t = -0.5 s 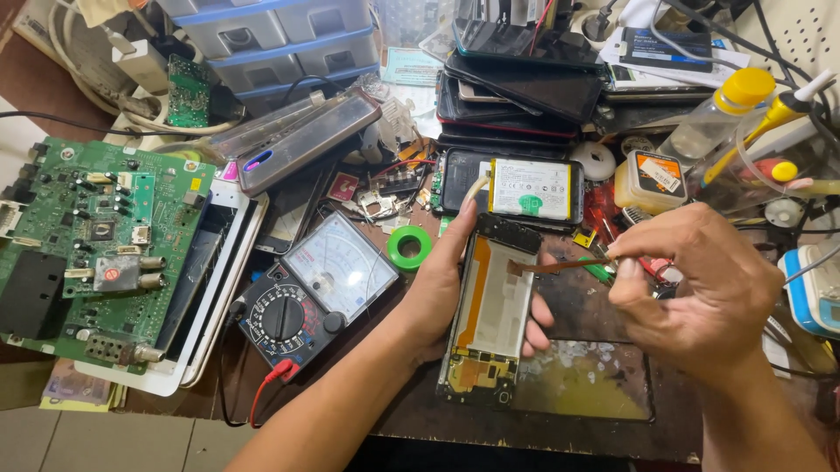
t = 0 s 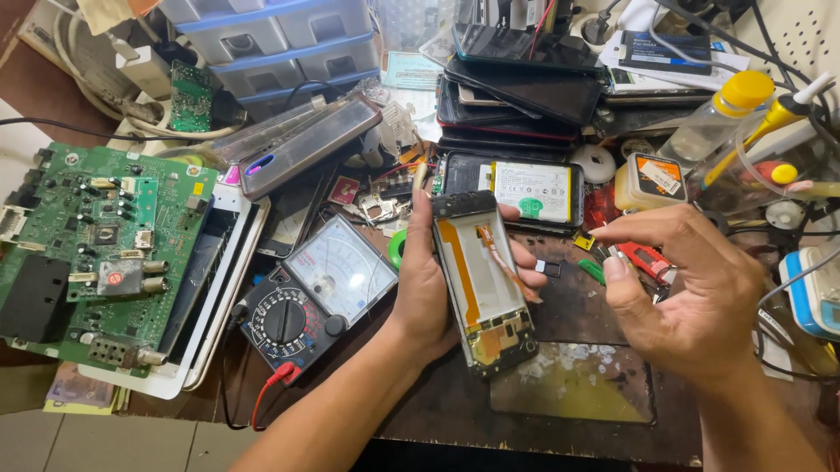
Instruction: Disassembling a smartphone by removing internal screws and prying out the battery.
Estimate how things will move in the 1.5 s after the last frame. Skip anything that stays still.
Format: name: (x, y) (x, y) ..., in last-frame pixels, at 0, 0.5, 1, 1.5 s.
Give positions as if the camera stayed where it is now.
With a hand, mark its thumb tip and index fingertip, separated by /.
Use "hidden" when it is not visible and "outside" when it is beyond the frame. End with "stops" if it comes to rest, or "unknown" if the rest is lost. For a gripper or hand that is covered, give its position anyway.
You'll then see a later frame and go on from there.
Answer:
opened smartphone with orange flex cables: (482, 283) (506, 255) (545, 236) (552, 208)
left hand: (417, 189)/(521, 217) (421, 230)/(483, 186) (444, 196)/(492, 179) (465, 204)/(480, 174)
right hand: (614, 255)/(601, 237) (516, 327)/(540, 234) (571, 293)/(606, 184) (576, 244)/(576, 210)

